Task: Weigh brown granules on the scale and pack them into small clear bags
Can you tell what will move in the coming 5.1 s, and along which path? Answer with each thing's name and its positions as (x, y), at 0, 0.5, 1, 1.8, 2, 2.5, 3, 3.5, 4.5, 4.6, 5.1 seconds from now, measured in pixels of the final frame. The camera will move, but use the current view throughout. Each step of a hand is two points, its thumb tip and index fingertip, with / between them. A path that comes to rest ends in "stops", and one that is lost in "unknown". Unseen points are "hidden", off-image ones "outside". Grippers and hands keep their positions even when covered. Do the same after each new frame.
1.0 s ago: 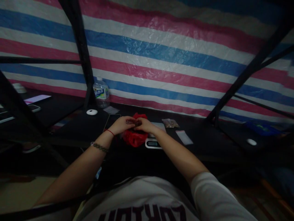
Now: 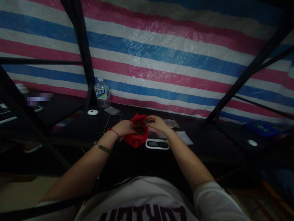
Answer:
small clear measuring cup: (149, 121) (157, 128) stops
small clear plastic bag: hidden hidden (168, 122) (170, 123) (170, 123) (170, 123) (170, 123) (171, 123) (168, 124) (159, 125) (153, 125)
left hand: (135, 132)/(134, 131) (138, 136)/(139, 133) (135, 133)/(138, 134) (138, 127)/(141, 127) (150, 124)/(151, 124) (160, 124)/(160, 125) (160, 125)/(162, 124) (160, 122)/(161, 122) (150, 119)/(149, 113) (147, 123)/(146, 112) (150, 131)/(162, 115)
right hand: (147, 125)/(145, 120) (159, 128)/(160, 119) (169, 125)/(167, 122) (172, 126)/(170, 126) (171, 127)/(169, 127) (172, 127)/(170, 127) (172, 128)/(169, 128) (172, 128)/(170, 128) (169, 126)/(165, 124) (163, 127)/(159, 123) (150, 130)/(148, 131)

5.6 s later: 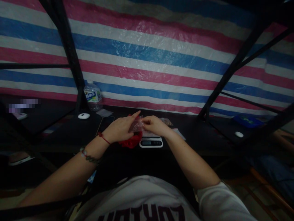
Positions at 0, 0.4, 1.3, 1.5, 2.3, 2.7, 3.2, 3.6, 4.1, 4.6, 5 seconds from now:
small clear plastic bag: (139, 125) (133, 122) (120, 132) (119, 131) (117, 130) stops
left hand: (133, 131)/(139, 111) (137, 127)/(136, 117) (124, 135)/(123, 135) (123, 133)/(122, 132) (122, 130)/(121, 130) stops
right hand: (144, 126)/(140, 129) (135, 120)/(133, 121) (129, 134)/(127, 135) (129, 131)/(126, 133) (131, 128)/(126, 129) (128, 134)/(125, 135) (130, 130)/(126, 130) (151, 120)/(148, 119) (151, 125)/(148, 126) (152, 125)/(146, 119) (153, 123)/(149, 118)

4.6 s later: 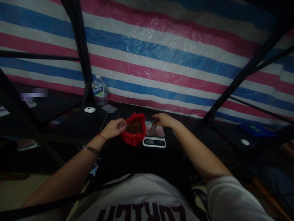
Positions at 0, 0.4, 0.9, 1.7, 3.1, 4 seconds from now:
small clear plastic bag: (122, 125) (121, 125) (122, 124) (121, 125) (138, 130) (144, 115)
left hand: (126, 127)/(125, 127) (125, 127)/(125, 126) (125, 127)/(125, 126) (126, 126)/(125, 126) (140, 137)/(141, 127) (149, 121)/(147, 112)
right hand: (156, 124)/(151, 118) (158, 122)/(153, 117) (137, 124)/(133, 123) (152, 110)/(151, 110) (137, 135)/(138, 134) (154, 129)/(155, 124)

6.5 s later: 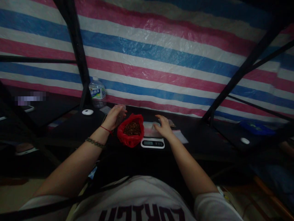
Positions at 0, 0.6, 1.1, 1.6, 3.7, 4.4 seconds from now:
small clear plastic bag: hidden (120, 116) (119, 114) (118, 122) hidden (133, 121)
right hand: (155, 125)/(154, 117) (128, 130)/(128, 125) (131, 128)/(127, 126) (133, 126)/(129, 125) (130, 129)/(126, 127) (152, 128)/(150, 122)

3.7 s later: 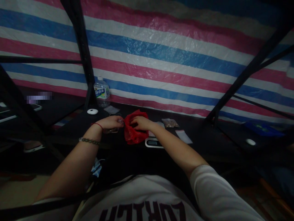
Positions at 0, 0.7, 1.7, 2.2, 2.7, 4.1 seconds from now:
small clear measuring cup: hidden (157, 125) (140, 124) (140, 125) (139, 124) (140, 122)
small clear plastic bag: hidden (137, 121) (133, 124) (131, 123) (131, 120) (130, 119)
right hand: (134, 129)/(130, 127) (156, 128)/(154, 122) (139, 129)/(139, 128) (138, 129)/(137, 127) (137, 130)/(136, 126) (137, 128)/(136, 123)

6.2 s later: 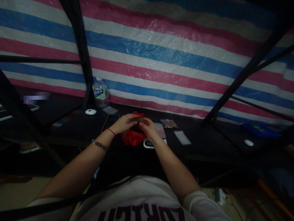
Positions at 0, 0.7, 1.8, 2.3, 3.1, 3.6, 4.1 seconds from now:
small clear measuring cup: (144, 122) (150, 121) (156, 130) stops
left hand: (138, 123)/(141, 117) (134, 124)/(137, 120) (139, 125)/(139, 126) (141, 120)/(140, 119) (137, 122)/(137, 120) (137, 120)/(136, 118) (136, 122)/(137, 121)
right hand: (140, 124)/(142, 119) (146, 125)/(147, 118) (161, 130)/(162, 121) (151, 124)/(149, 118) (138, 120)/(138, 118) (141, 117)/(141, 115) (158, 125)/(156, 125)

